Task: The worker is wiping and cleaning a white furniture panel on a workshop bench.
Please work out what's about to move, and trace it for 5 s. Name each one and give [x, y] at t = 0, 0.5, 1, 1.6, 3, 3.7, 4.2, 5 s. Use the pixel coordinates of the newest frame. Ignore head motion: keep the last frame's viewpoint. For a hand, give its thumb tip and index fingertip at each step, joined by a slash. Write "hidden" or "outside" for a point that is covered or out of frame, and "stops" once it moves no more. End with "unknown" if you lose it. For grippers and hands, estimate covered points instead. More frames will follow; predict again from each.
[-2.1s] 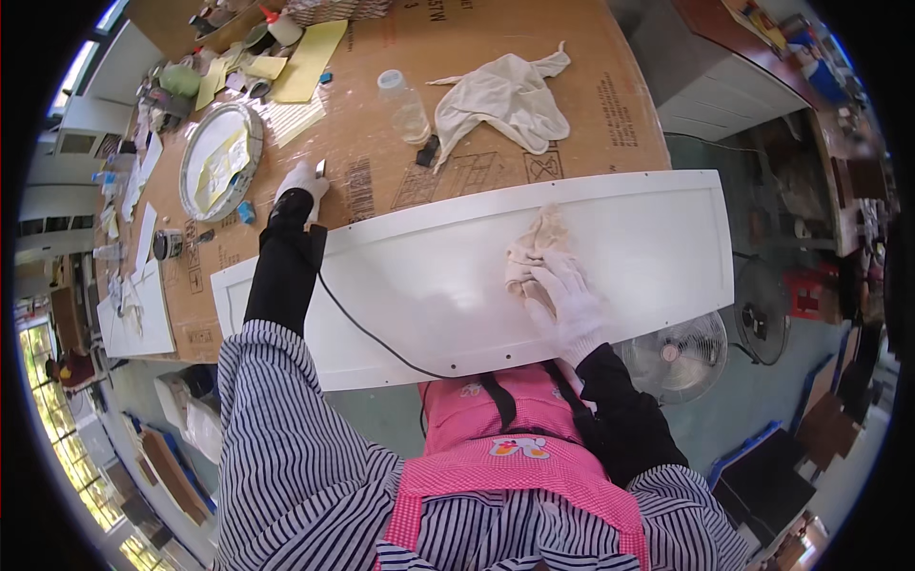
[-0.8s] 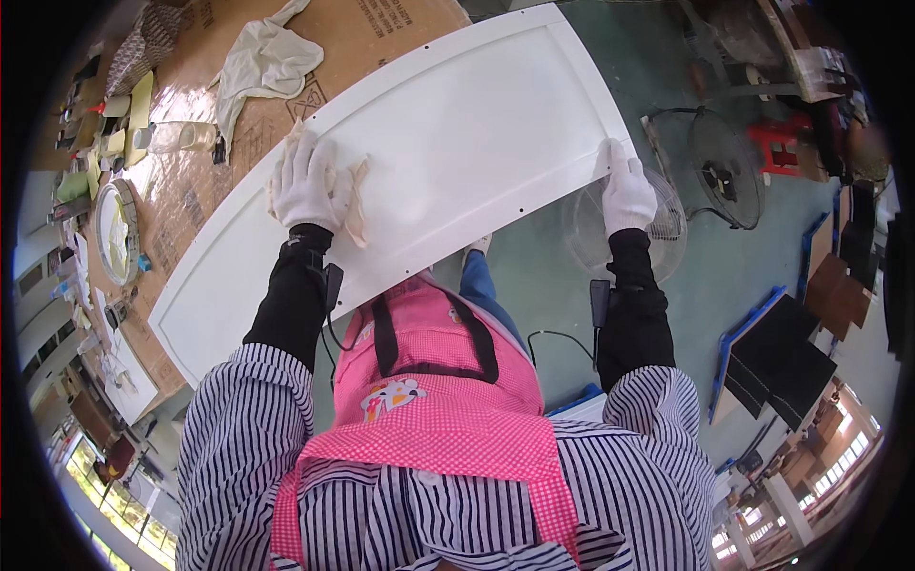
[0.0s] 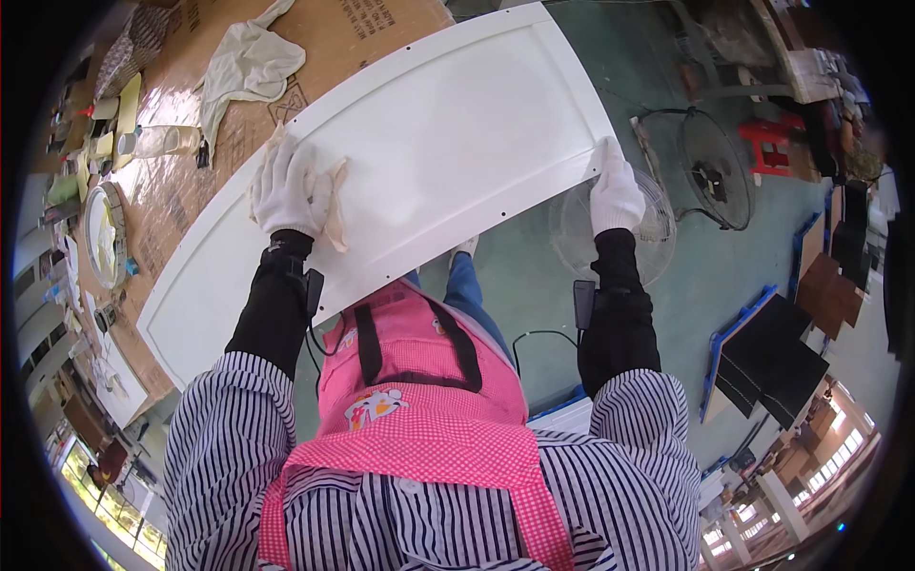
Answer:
beige wiping rag: [320, 191] [320, 195] [320, 194] [319, 191] [321, 194] [322, 193] [314, 196] [258, 199]
small metal scraper blade: hidden hidden hidden [571, 161] [524, 192] [596, 168] [621, 133] hidden
left hand: [321, 176]/[309, 148] [322, 178]/[309, 148] [321, 176]/[309, 149] [321, 175]/[309, 145] [323, 175]/[311, 146] [321, 176]/[309, 148] [318, 174]/[306, 147] [278, 183]/[270, 152]
right hand: [607, 169]/[611, 137] [564, 189]/[560, 158] [552, 197]/[543, 163] [579, 177]/[574, 151] [528, 214]/[524, 184] [584, 197]/[592, 169] [636, 157]/[640, 136] [427, 245]/[422, 214]

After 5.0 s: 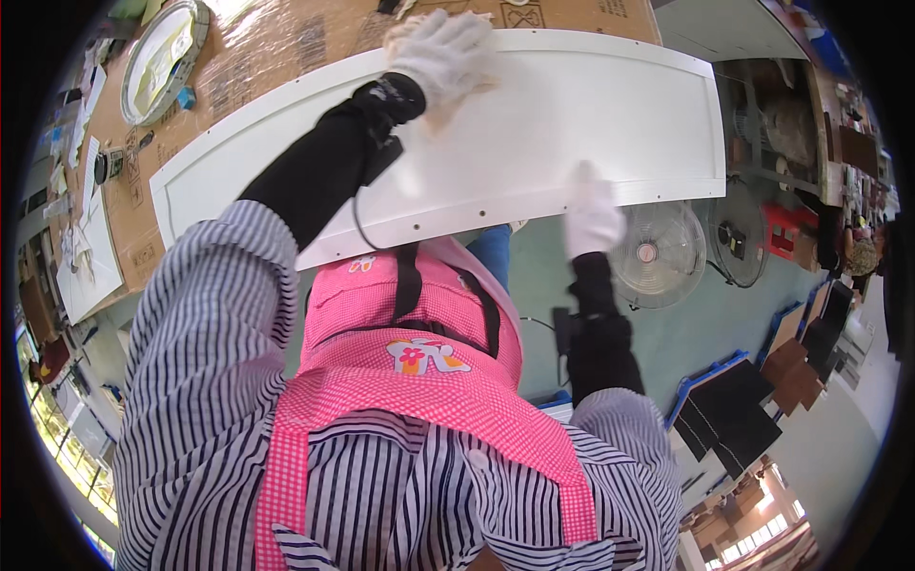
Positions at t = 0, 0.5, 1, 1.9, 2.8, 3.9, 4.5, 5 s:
beige wiping rag: [446, 74] [364, 72] stops
small metal scraper blade: hidden hidden hidden hidden [539, 198] [456, 219] [454, 217] [480, 216]
left hand: [480, 72]/[493, 40] [267, 124]/[256, 87] [264, 120]/[253, 89] [262, 117]/[251, 90] [269, 117]/[258, 92] [213, 145]/[202, 117] stops
right hand: [577, 199]/[582, 171] [529, 213]/[534, 198] [490, 230]/[485, 200] [472, 222]/[474, 199] [536, 213]/[538, 182] [459, 233]/[470, 209] [459, 233]/[473, 209] [473, 231]/[485, 205]

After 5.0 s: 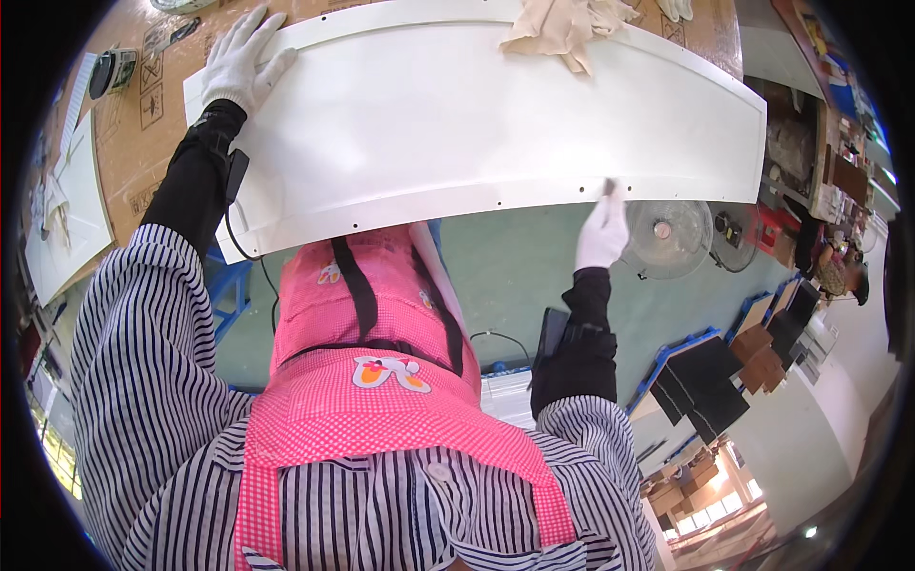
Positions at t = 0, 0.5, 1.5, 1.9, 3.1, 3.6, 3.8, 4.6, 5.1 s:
small metal scraper blade: [609, 187] [623, 190] [616, 191] [604, 187] [564, 174] hidden hidden hidden hidden
right hand: [602, 199]/[615, 178] [613, 198]/[627, 181] [610, 199]/[623, 182] [608, 198]/[621, 179] [570, 200]/[569, 173] [510, 205]/[510, 174] [509, 208]/[513, 179] [443, 230]/[433, 195] [434, 223]/[440, 209]

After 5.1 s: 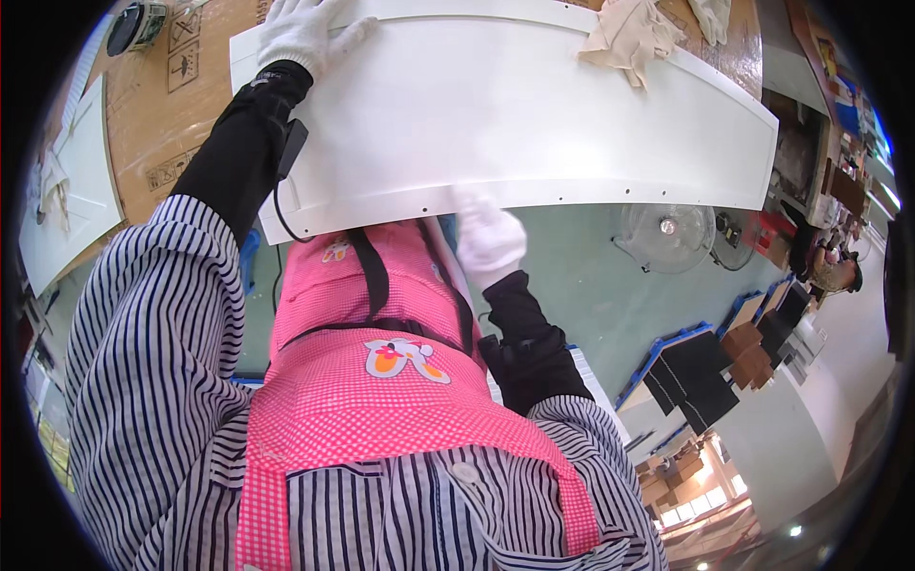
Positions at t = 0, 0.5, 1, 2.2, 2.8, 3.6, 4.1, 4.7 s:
left hand: [363, 23]/outside [376, 17]/outside [376, 16]/outside [275, 88]/[284, 33] stops
right hand: [484, 212]/[489, 199] [471, 208]/[466, 185] [453, 199]/[443, 169] [418, 215]/[424, 186] [318, 250]/[304, 221] [322, 227]/[290, 200] [339, 229]/[311, 200] [353, 228]/[324, 195]

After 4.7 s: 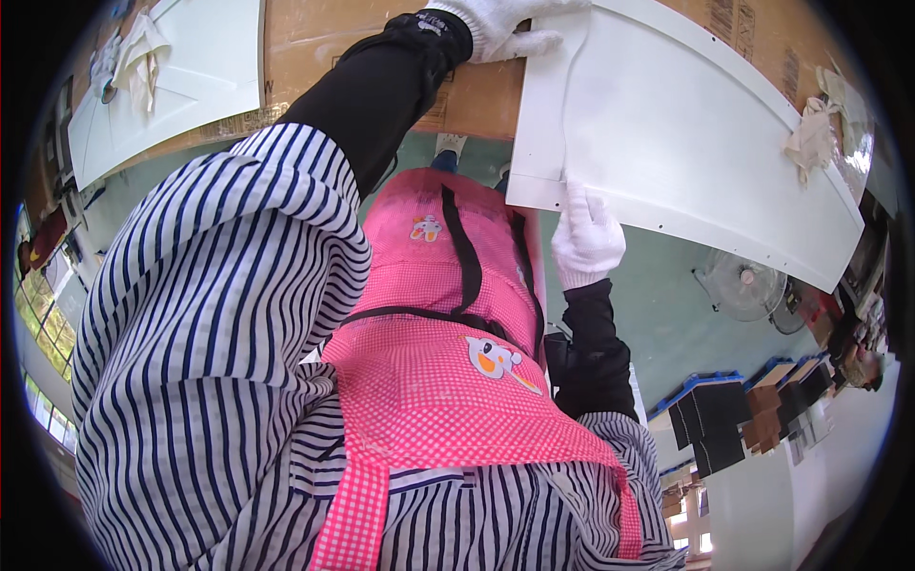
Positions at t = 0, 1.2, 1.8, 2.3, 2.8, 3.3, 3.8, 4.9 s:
small metal scraper blade: [563, 176] [552, 171] [553, 165] [555, 172] [553, 167] [554, 165] [558, 151] hidden
right hand: [569, 213]/[562, 173] [589, 177]/[550, 155] [587, 178]/[551, 153] [584, 188]/[551, 161] [591, 181]/[555, 153] [592, 175]/[554, 148] [584, 174]/[551, 143] [577, 158]/[540, 135]

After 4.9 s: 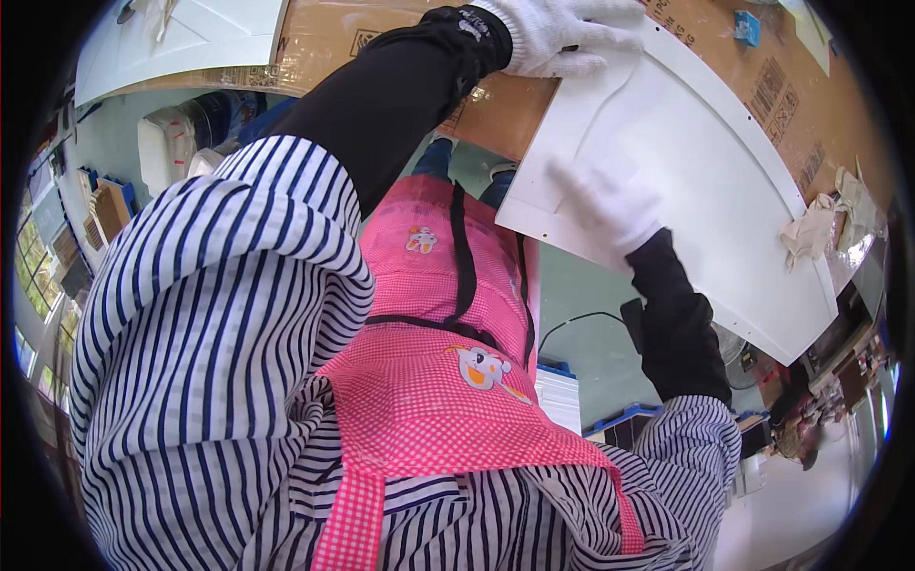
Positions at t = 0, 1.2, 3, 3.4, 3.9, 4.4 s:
small metal scraper blade: hidden [626, 72] [597, 117] stops
left hand: [594, 63]/[637, 38] [596, 41]/outside [598, 37]/outside unknown
right hand: [582, 193]/[553, 162] [636, 127]/[619, 79] [617, 155]/[602, 112] [607, 168]/[604, 118] [600, 165]/[607, 119] [608, 156]/[609, 117]

